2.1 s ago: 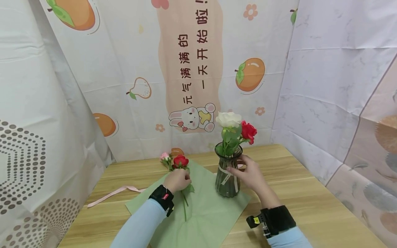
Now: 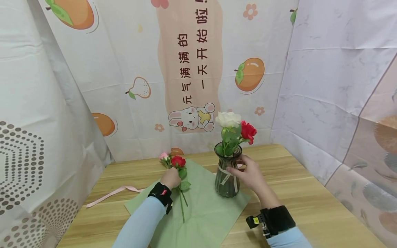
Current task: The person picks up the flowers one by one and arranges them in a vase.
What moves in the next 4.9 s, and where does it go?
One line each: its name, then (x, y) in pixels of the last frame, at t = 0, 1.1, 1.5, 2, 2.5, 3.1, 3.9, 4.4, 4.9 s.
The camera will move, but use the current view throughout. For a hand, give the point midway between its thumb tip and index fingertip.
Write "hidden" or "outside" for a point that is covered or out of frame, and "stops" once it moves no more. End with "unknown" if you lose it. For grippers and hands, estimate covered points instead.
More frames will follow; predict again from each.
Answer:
red rose with green stem: (181, 183) (183, 181) (182, 178) (180, 174) (178, 171) (176, 168) (174, 161) (173, 154) (172, 149)
left hand: (181, 182) (184, 178) (183, 175) (183, 171) (180, 168) (177, 165) (174, 158) (172, 151) (172, 146)

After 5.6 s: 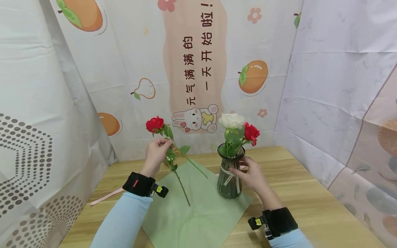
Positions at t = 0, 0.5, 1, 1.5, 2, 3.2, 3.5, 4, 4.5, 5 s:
red rose with green stem: (175, 145) (175, 142) (174, 141) (174, 135) (177, 130) (183, 126) (185, 126) (189, 126) (196, 127) (202, 127)
left hand: (174, 142) (173, 140) (173, 137) (173, 133) (176, 126) (183, 124) (185, 124) (190, 124) (198, 126) (205, 128)

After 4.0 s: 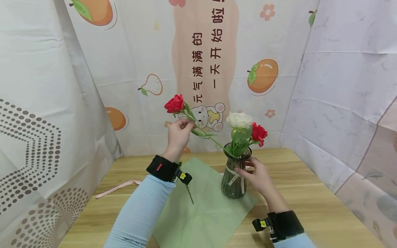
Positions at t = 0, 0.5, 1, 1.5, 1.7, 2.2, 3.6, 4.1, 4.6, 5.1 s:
red rose with green stem: (196, 124) (203, 125) (209, 126) (215, 130) (217, 133) (224, 137) (230, 142) (233, 145) (234, 148) (233, 149)
left hand: (197, 122) (205, 125) (212, 127) (218, 130) (220, 132) (226, 136) (232, 142) (236, 146) (237, 150) (236, 151)

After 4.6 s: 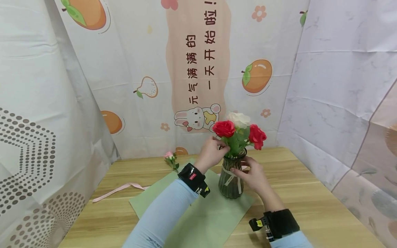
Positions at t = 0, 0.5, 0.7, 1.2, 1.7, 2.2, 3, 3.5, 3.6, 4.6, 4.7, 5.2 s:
left hand: (232, 150) (232, 150) (231, 150) (220, 151) (208, 148) (196, 150) (188, 156) (186, 160) (186, 160) (184, 171) (185, 171) (183, 176)

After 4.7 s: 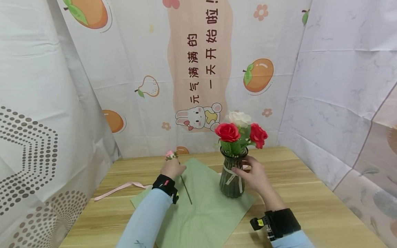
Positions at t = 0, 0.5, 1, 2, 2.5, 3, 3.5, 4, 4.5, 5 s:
pink rose with thin stem: (181, 175) (181, 175) (180, 175) (181, 174) (181, 174) (182, 174) (185, 174) (186, 170) (188, 166) (187, 164)

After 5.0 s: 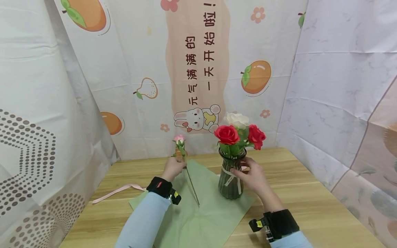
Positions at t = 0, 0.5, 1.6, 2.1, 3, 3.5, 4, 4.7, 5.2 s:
pink rose with thin stem: (185, 165) (186, 160) (186, 148) (183, 144) (184, 134) (184, 128) (185, 125) (190, 127) (196, 128)
left hand: (189, 167) (189, 162) (191, 152) (188, 147) (189, 135) (190, 129) (191, 127) (199, 131) (205, 134)

